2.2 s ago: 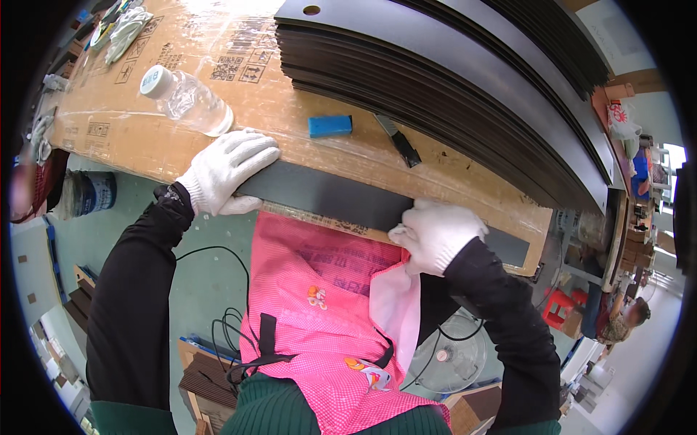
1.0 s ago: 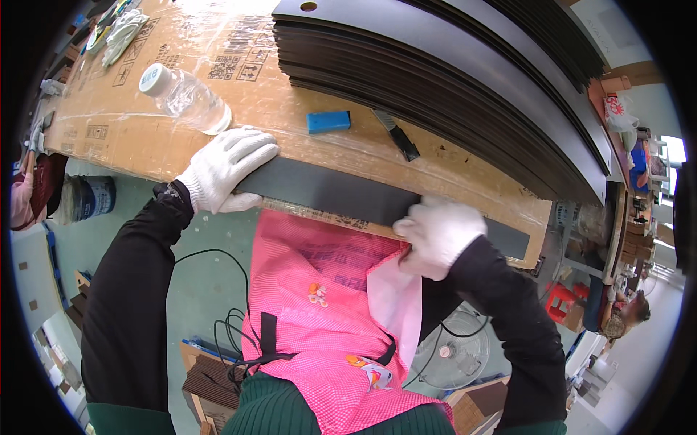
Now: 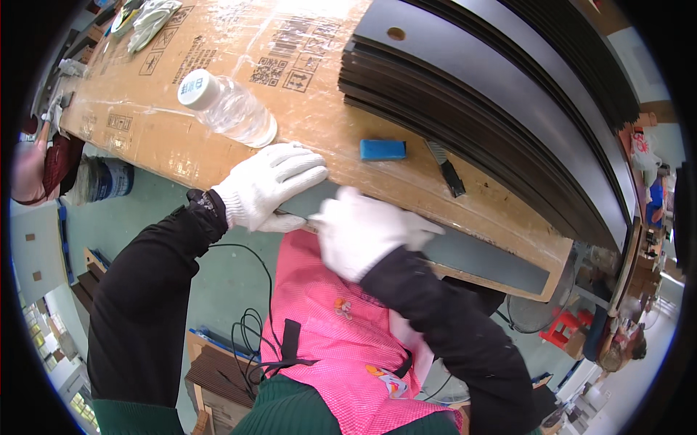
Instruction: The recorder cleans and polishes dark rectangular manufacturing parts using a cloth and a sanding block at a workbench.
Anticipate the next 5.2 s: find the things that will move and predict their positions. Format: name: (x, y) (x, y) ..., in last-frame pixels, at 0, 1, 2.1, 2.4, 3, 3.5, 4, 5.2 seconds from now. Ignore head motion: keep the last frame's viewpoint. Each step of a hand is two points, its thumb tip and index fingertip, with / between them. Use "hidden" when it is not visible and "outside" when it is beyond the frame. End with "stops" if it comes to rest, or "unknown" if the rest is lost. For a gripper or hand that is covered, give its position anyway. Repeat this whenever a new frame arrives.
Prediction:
dark rectangular strip: (430, 241) (447, 246) (423, 258) (347, 291) (298, 285) (288, 272) (288, 286) (284, 281)
white cloth: (414, 228) (583, 271) (500, 210) (508, 231) stops
blue sanding block: (382, 150) (382, 150) (382, 150) (382, 150) (533, 215) (470, 266) (462, 256) (408, 183)
left hand: (294, 217)/(324, 168) (315, 229)/(352, 191) (404, 262)/(426, 241) (322, 294)/(338, 275) (238, 311)/(229, 294) (245, 302)/(231, 284) (253, 315)/(266, 322) (250, 294)/(266, 310)
right hand: (325, 228)/(337, 227) (610, 293)/(606, 283) (496, 224)/(513, 205) (440, 178)/(441, 170) (519, 226)/(531, 196) (479, 275)/(478, 256) (468, 263)/(474, 244) (403, 189)/(414, 166)

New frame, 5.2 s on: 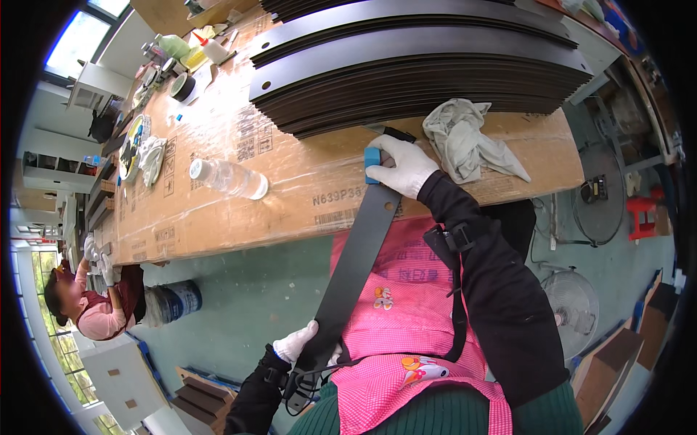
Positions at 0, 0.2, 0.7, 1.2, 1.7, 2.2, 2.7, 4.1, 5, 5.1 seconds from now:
dark rectangular strip: (340, 301) (342, 299) (340, 299) (339, 302) (402, 271) (493, 221) (516, 213) (499, 203) (429, 226) (431, 222)
blue sanding block: (374, 165) (393, 173) (420, 173) (419, 262) (503, 223) (520, 210) (545, 282) (499, 298) (484, 220) (482, 219)
left hand: (313, 322)/(336, 334) (313, 322)/(336, 332) (313, 321)/(335, 333) (309, 313)/(339, 339) (311, 345)/(319, 345) (419, 292)/(417, 284) (438, 238)/(455, 277) (397, 243)/(418, 285) (354, 292)/(350, 253) (367, 285)/(361, 238)
right hand: (370, 170)/(371, 151) (391, 182)/(390, 163) (412, 182)/(415, 166) (419, 258)/(408, 242) (515, 224)/(503, 206) (530, 210)/(518, 197) (557, 272)/(531, 270) (506, 295)/(479, 287) (498, 216)/(486, 205) (495, 218)/(485, 205)

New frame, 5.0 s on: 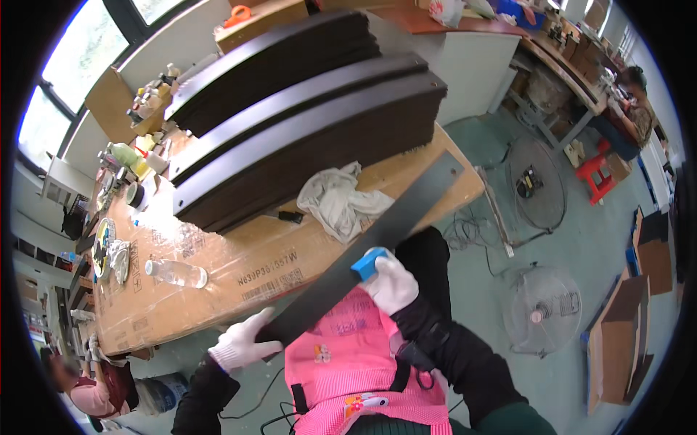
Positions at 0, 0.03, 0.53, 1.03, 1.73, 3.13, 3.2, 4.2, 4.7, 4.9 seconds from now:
dark rectangular strip: (335, 283) (333, 279) (262, 60) (288, 86) (312, 101) hidden hidden hidden hidden hidden
dark rectangular strip: (300, 122) (300, 122) (300, 122) (300, 122) (300, 122) (348, 248) (346, 249) (361, 245) (376, 225) (365, 238)
white cloth: (338, 202) (338, 202) (338, 202) (338, 202) (338, 202) (338, 202) (338, 202) (399, 135) (332, 234) (427, 182)
blue sanding block: (369, 264) (365, 265) (427, 170) (422, 159) (418, 159) (451, 245) (427, 241) (255, 236) stops
left hand: (282, 348)/(277, 319) (291, 341)/(280, 305) (264, 96)/(241, 50) (276, 104)/(268, 83) (291, 125)/(276, 114) (338, 273)/(311, 243) (340, 275)/(318, 245) (335, 273)/(310, 241) (325, 277)/(308, 247) (321, 282)/(303, 251)
right hand: (381, 257)/(369, 251) (377, 260)/(366, 252) (443, 175)/(422, 171) (442, 173)/(428, 171) (443, 177)/(424, 175) (471, 235)/(446, 223) (450, 231)/(428, 217) (393, 150)/(392, 142) (323, 256)/(324, 240) (427, 198)/(421, 190)

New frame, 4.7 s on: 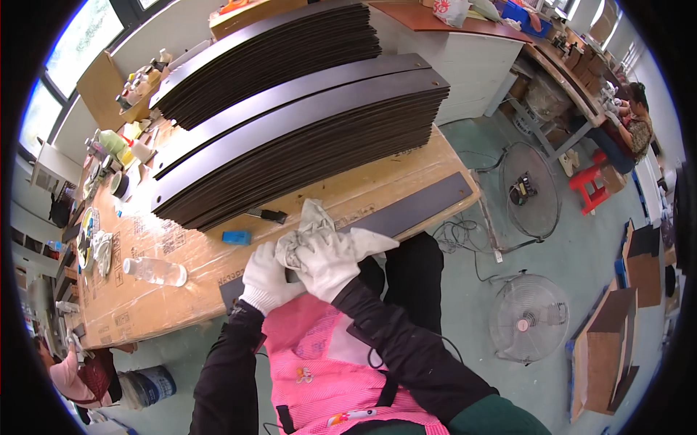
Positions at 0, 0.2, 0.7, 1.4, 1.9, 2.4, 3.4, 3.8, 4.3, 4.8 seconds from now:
dark rectangular strip: (365, 226) (352, 239) (349, 236) (361, 232) (346, 244) (355, 235) (331, 246) (350, 234) (368, 222) (373, 221)
white cloth: (318, 234) (421, 183) (418, 175) (469, 155) (373, 215) (500, 164) (370, 210) (445, 164) (450, 152) (449, 152)
left hand: (308, 279)/(292, 247) (305, 285)/(286, 251) (303, 284)/(284, 251) (309, 281)/(290, 247) (310, 278)/(290, 245) (311, 278)/(292, 245) (315, 276)/(295, 244) (306, 277)/(286, 246) (376, 218)/(362, 234) (379, 219)/(364, 235)
right hand: (307, 258)/(308, 240) (420, 200)/(414, 192) (404, 153)/(417, 198) (466, 161)/(470, 155) (370, 223)/(357, 215) (499, 160)/(507, 160) (344, 219)/(345, 219) (438, 168)/(442, 158) (443, 160)/(454, 160) (442, 161)/(453, 159)

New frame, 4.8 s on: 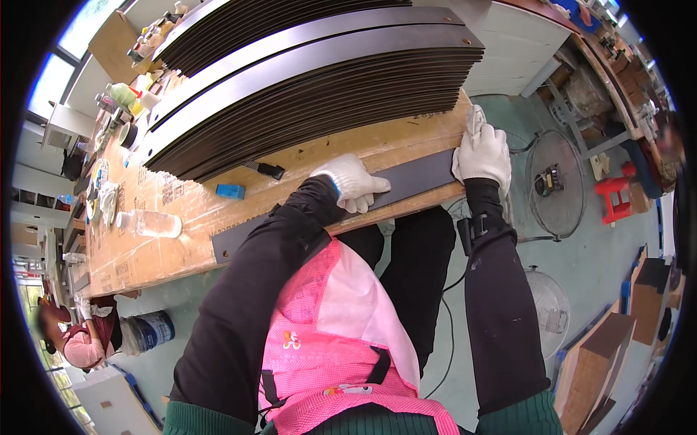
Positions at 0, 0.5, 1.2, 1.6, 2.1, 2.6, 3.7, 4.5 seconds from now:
dark rectangular strip: (381, 187) (366, 194) (333, 206) (320, 212) (328, 208) (311, 211) (331, 208) (333, 206)
white cloth: (475, 125) (477, 127) (261, 298) (275, 229) (308, 211) (340, 210) (398, 179) (390, 183)
left hand: (385, 187)/(367, 203) (228, 270)/(209, 233) (232, 257)/(220, 226) (237, 262)/(219, 221) (235, 266)/(226, 228) (236, 265)/(225, 228) (254, 248)/(245, 258) (255, 245)/(247, 259)
right hand: (466, 133)/(479, 133) (474, 129)/(486, 126) (237, 285)/(235, 277) (242, 237)/(241, 228) (300, 231)/(295, 210) (326, 204)/(340, 168) (399, 143)/(419, 134) (396, 143)/(415, 137)

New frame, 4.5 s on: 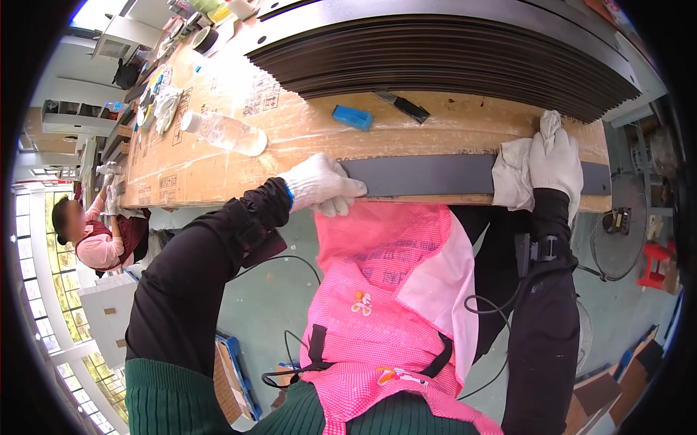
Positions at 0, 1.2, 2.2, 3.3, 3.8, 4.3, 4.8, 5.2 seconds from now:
dark rectangular strip: (468, 174) (483, 175) (427, 171) (480, 173) (487, 163) (444, 167) (489, 164) (440, 164)
white cloth: (518, 170) (518, 171) (440, 177) (586, 181) (617, 185) (526, 155) (635, 161) (502, 150)
left hand: (365, 189)/(347, 202) (408, 161)/(390, 181) (318, 209)/(310, 160) (372, 210)/(372, 158) (380, 192)/(376, 152) (372, 203)/(372, 152) (384, 195)/(385, 144) (377, 190)/(378, 140)
right hand: (539, 133)/(554, 134) (537, 136)/(551, 138) (443, 167)/(446, 133) (603, 159)/(610, 165) (634, 153)/(628, 162) (506, 144)/(508, 133) (618, 164)/(623, 154) (491, 147)/(495, 134)

